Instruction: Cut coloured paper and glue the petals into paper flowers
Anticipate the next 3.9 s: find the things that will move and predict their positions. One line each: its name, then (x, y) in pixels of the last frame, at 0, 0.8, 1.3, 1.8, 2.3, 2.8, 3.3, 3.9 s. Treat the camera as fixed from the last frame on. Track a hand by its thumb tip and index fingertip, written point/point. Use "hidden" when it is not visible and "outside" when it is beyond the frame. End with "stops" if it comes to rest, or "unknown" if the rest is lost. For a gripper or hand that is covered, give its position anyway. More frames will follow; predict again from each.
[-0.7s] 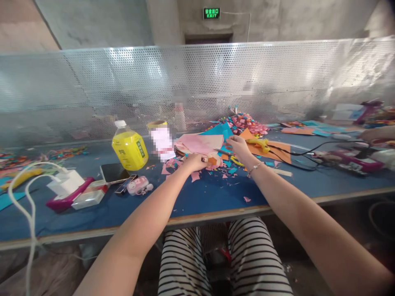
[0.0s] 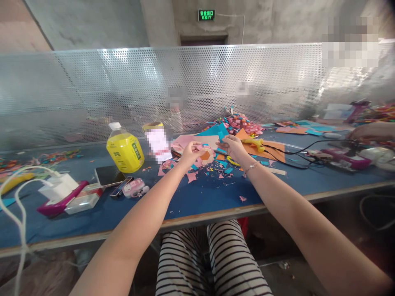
pink paper flower with orange centre: (205, 155) (203, 147) (201, 143) (205, 144) (203, 147) stops
left hand: (206, 152)/(201, 145) (201, 144)/(196, 144) (199, 143)/(193, 143) (203, 145)/(197, 145) (203, 146)/(195, 147) (202, 148)/(195, 147) (203, 151)/(193, 148) (201, 149)/(196, 146)
right hand: (220, 138)/(226, 140) (218, 143)/(224, 142) (214, 145)/(220, 144) (214, 146)/(215, 142) (214, 147)/(214, 141) (210, 151)/(211, 143) (209, 150)/(212, 146) (208, 149)/(210, 148)

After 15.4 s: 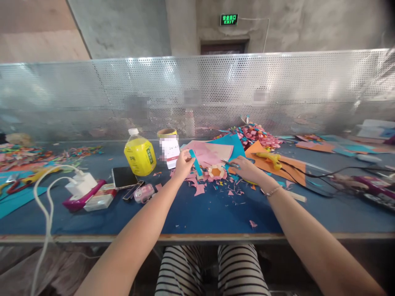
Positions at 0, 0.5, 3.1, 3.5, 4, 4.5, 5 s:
small blue paper strip: (196, 162) (208, 165) (207, 154) (210, 156) (213, 158) stops
yellow hot glue gun: (270, 159) (270, 159) (261, 142) (242, 144) stops
left hand: (194, 159)/(191, 151) (206, 162)/(206, 160) (207, 158)/(204, 159) (208, 159)/(206, 161) (210, 161)/(210, 163) stops
right hand: (231, 167)/(227, 166) (216, 173)/(208, 169) (259, 153)/(259, 147) (238, 153)/(246, 146) (241, 154)/(246, 149) stops

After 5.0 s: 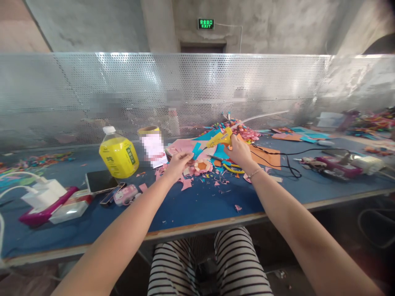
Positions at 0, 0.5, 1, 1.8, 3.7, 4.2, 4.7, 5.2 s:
small blue paper strip: (196, 151) (195, 152) (196, 153) (195, 153) (193, 150) (195, 149) (198, 151) (212, 148)
yellow hot glue gun: (222, 137) (222, 138) (224, 136) (221, 136) (252, 147) (252, 150) stops
left hand: (194, 154)/(193, 156) (194, 154)/(189, 153) (195, 155)/(192, 154) (195, 157)/(190, 157) (195, 155)/(189, 155) (197, 154)/(192, 154) (203, 158)/(198, 159) (197, 167)/(198, 168)
right hand: (225, 146)/(229, 142) (226, 147)/(229, 142) (224, 145)/(230, 139) (220, 145)/(227, 140) (249, 152)/(250, 149) (202, 156)/(205, 153) (198, 155)/(200, 155) (210, 148)/(213, 149)

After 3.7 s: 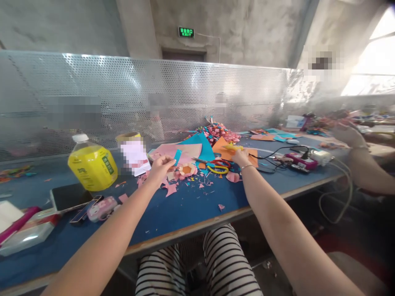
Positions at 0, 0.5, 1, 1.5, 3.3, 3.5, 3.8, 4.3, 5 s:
pink paper flower with orange centre: (186, 170) (186, 170) (186, 170) (187, 172) (181, 161) (179, 160) (181, 162) (184, 168) (185, 170)
small blue paper strip: (177, 156) (179, 155) (182, 157) (196, 153) (188, 159) (191, 156) (198, 150) (198, 159) (195, 163)
left hand: (179, 161)/(174, 162) (181, 160)/(176, 160) (187, 164)/(183, 165) (183, 173)/(184, 174) (182, 160)/(177, 157) (178, 164)/(175, 157) (179, 164)/(178, 159) (186, 166)/(184, 162) (185, 167)/(185, 163)
right hand: (232, 154)/(232, 152) (187, 161)/(190, 158) (182, 161)/(184, 161) (194, 153)/(197, 154) (188, 160)/(192, 159) (192, 157)/(195, 155) (200, 149)/(202, 148) (194, 163)/(194, 159) (193, 165)/(190, 160)

